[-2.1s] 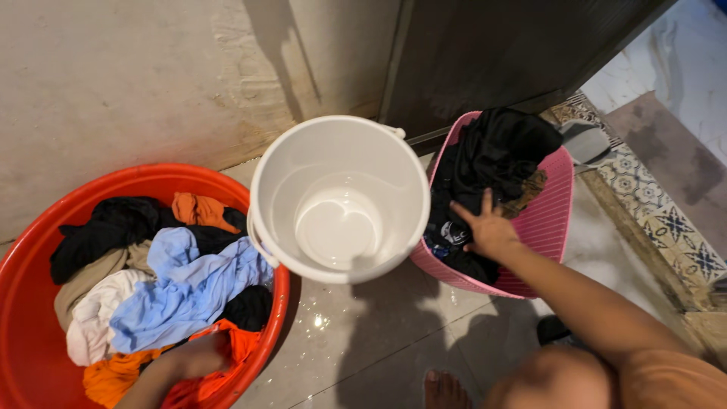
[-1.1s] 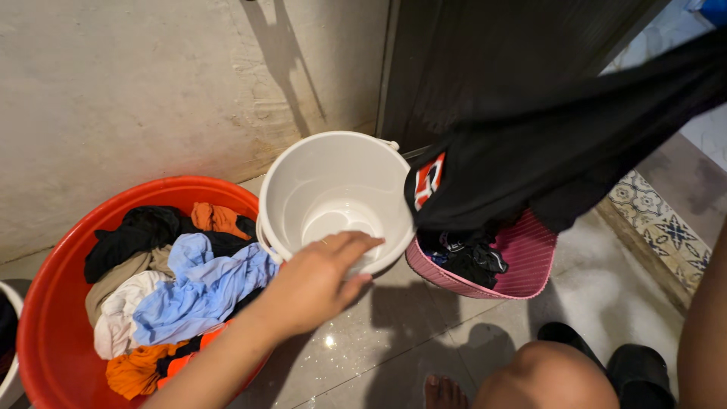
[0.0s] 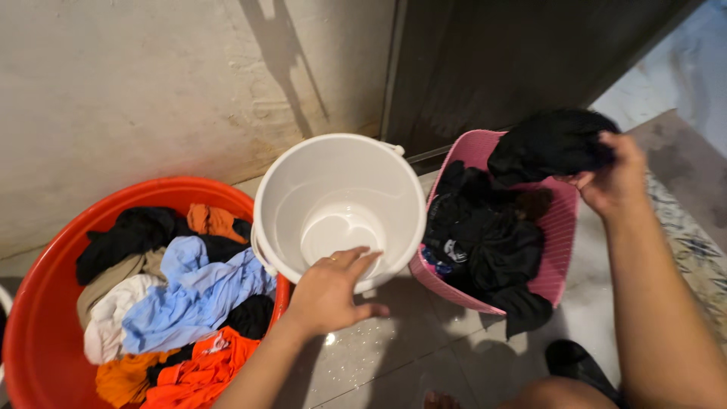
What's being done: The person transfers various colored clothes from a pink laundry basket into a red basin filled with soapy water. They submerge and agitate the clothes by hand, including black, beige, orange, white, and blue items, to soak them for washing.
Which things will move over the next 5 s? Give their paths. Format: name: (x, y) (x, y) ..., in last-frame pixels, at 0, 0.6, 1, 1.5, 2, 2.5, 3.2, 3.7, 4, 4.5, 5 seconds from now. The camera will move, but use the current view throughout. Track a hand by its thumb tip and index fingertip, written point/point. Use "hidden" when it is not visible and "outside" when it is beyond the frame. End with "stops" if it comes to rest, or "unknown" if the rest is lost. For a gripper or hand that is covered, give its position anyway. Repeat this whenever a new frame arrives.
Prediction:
black garment with red logo: (551, 145) (384, 280) outside outside (229, 402) outside (139, 398) (191, 352) (222, 340) stops
bright red-orange garment: (202, 373) (202, 373) (202, 373) (202, 373) (221, 371) (217, 353) (200, 332) (174, 342) stops
left hand: (379, 307)/(371, 253) (328, 269)/(339, 249) (352, 303)/(358, 310) (360, 356)/(357, 352) (234, 364)/(252, 348) (238, 367)/(258, 340) (206, 345)/(230, 330) (215, 354)/(221, 352) (224, 359)/(220, 360) (206, 362)/(205, 363) (205, 357)/(200, 357)
right hand: (597, 136)/(571, 134) (484, 206)/(459, 206) outside outside (295, 332)/(311, 327) (251, 349)/(263, 341) (247, 346)/(248, 344) (412, 222)/(418, 218) (452, 237)/(447, 190) (457, 289)/(421, 265) (445, 237)/(445, 202)

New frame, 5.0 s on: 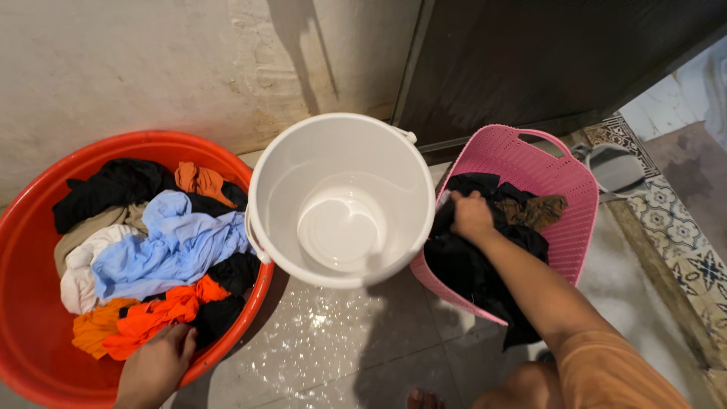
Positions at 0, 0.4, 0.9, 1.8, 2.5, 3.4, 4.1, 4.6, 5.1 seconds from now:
black shorts with grey waistband: (477, 199) (530, 176) (502, 202) (681, 176) (543, 184) (505, 91) (110, 286) (162, 302) (200, 281)
pale pink cloth and black bra bunch: hidden hidden hidden (655, 108) hidden hidden (451, 172) stops
brown patterned cloth: (534, 210) (534, 210) (534, 210) (682, 48) hidden hidden (531, 206) stops
left hand: (195, 334)/(189, 333) (214, 327)/(208, 324) (213, 327)/(209, 326) (436, 306)/(440, 241) (482, 140)/(499, 111) (388, 97)/(439, 47) (91, 309)/(104, 272) (238, 312)/(244, 263) (221, 312)/(227, 304)
right hand: (453, 232)/(456, 194) (548, 190)/(561, 157) (471, 263)/(462, 222) outside/(698, 95) (586, 179)/(588, 182) (466, 124)/(476, 81) (195, 239)/(162, 206) (456, 193)/(456, 175) (477, 250)/(476, 196)

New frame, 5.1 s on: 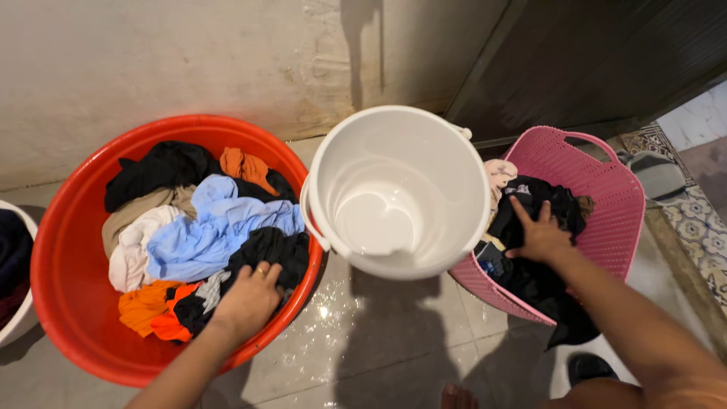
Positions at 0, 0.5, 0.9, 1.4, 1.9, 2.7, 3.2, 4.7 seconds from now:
black shorts with grey waistband: (256, 267) (264, 263) (262, 261) (252, 289) (241, 288) (225, 286) stops
pale pink cloth and black bra bunch: (500, 176) (500, 183) (582, 165) (450, 191) (134, 255) (151, 327) (157, 271) (161, 326)
orange cloth: (143, 307) (143, 307) (143, 307) (143, 307) (143, 307) (157, 284) (183, 303) hidden
left hand: (264, 299)/(268, 292) (266, 301)/(277, 283) (262, 303)/(274, 287) (277, 312)/(293, 273) (152, 267)/(123, 268) (193, 278)/(145, 278) (214, 292)/(201, 303) (137, 217)/(106, 206)
right hand: (512, 255)/(514, 202) (492, 213)/(504, 184) (623, 154)/(634, 146) unknown

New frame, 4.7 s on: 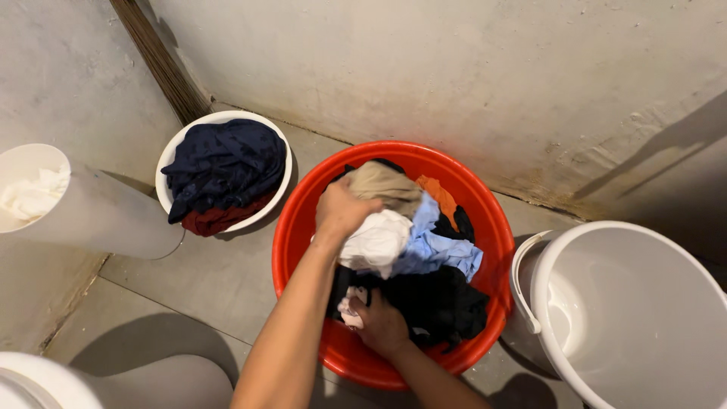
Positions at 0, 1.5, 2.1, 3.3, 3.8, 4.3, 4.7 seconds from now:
black shorts with grey waistband: (437, 301) (389, 312) (396, 356) (396, 356) (396, 356) (396, 356) (353, 259)
pale pink cloth and black bra bunch: (354, 304) (314, 303) (314, 303) (314, 303) (314, 303) (314, 303) (312, 274)
beige garment: (383, 185) (381, 187) (420, 142) (409, 291) (387, 317) (378, 314) (381, 309)
white garment: (376, 240) (378, 240) (445, 206) (476, 251) (447, 282) (444, 280) (445, 287)
left hand: (380, 206)/(353, 179) (351, 211)/(330, 209) (429, 156)/(416, 135) (428, 251)/(402, 222) (387, 352)/(366, 332) (371, 291)/(347, 286) (367, 282)/(339, 255)
right hand: (356, 325)/(351, 301) (412, 294)/(421, 282) (454, 222)/(491, 194) (513, 216)/(516, 214) (384, 285)/(411, 264) (387, 285)/(405, 268) (400, 281)/(417, 270)

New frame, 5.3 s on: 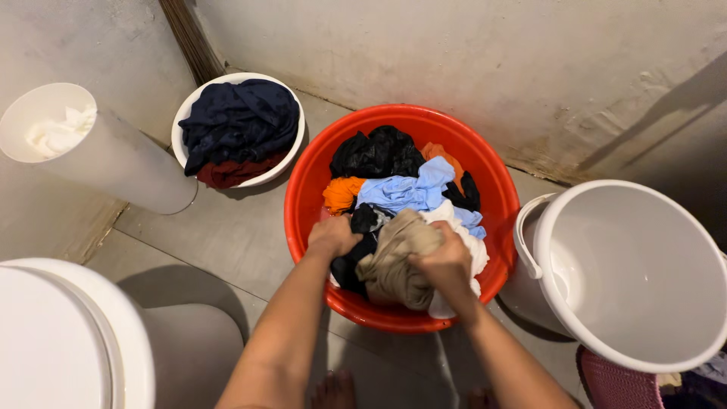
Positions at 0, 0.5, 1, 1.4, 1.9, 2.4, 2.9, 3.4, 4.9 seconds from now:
black shorts with grey waistband: (361, 239) (383, 256) (392, 244) (382, 248) (405, 257) (399, 247) (422, 248) (403, 252) (415, 263)
pale pink cloth and black bra bunch: (338, 273) (334, 245) (326, 221) (324, 223) (342, 247) (356, 265) (364, 271) (372, 278) (354, 271)
beige garment: (400, 259) (496, 93) (412, 155) stops
white garment: (458, 244) (501, 210) (459, 190) stops
navy patterned garment: (240, 120) (240, 120) (240, 120) (240, 120) (240, 120) (240, 120) (240, 120) (240, 120) (195, 18)
left hand: (362, 237)/(351, 223) (344, 190)/(337, 165) (375, 278)/(348, 217) (384, 212)/(339, 214) (378, 224)/(395, 232) (361, 229)/(342, 232) (391, 231)/(394, 239) (376, 247)/(376, 241) outside
right hand: (409, 253)/(429, 224) (515, 104)/(567, 61) (414, 233)/(441, 201) (407, 246)/(454, 259) (435, 242)/(444, 230) (377, 288)/(391, 238) (392, 283)/(390, 246) (388, 273)/(384, 252) (369, 291)/(374, 268)

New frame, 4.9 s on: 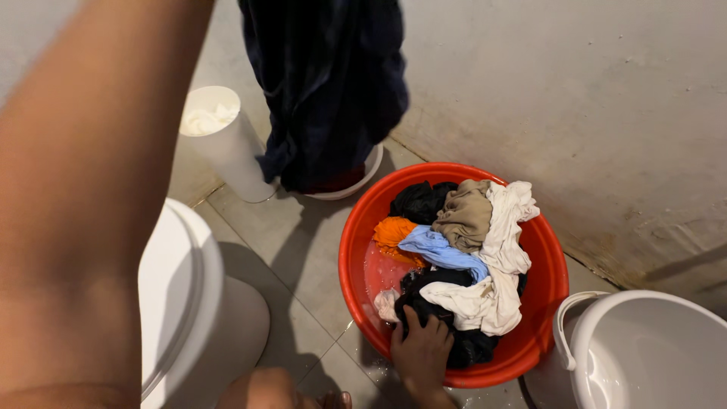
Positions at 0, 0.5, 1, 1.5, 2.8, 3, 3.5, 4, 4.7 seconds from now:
black shorts with grey waistband: (449, 312) (465, 341) stops
navy patterned garment: (327, 80) (466, 172) (421, 265) (419, 273) (403, 259) (403, 261) (405, 266) (409, 279) (417, 288)
left hand: (315, 33)/(286, 9) (366, 94)/(326, 41) (386, 300)/(384, 281) (387, 294)/(380, 281) (388, 270)/(385, 266) (380, 264)/(389, 266) (386, 239)/(371, 228) (412, 265)/(379, 246) (410, 265)/(416, 264)
right hand: (399, 327)/(409, 308) (395, 239)/(413, 208) (401, 312)/(409, 301) (383, 291)/(381, 277) (397, 289)/(394, 265) (397, 291)/(394, 267) (401, 328)/(403, 315) (399, 347)/(398, 348) (410, 337)/(409, 342)

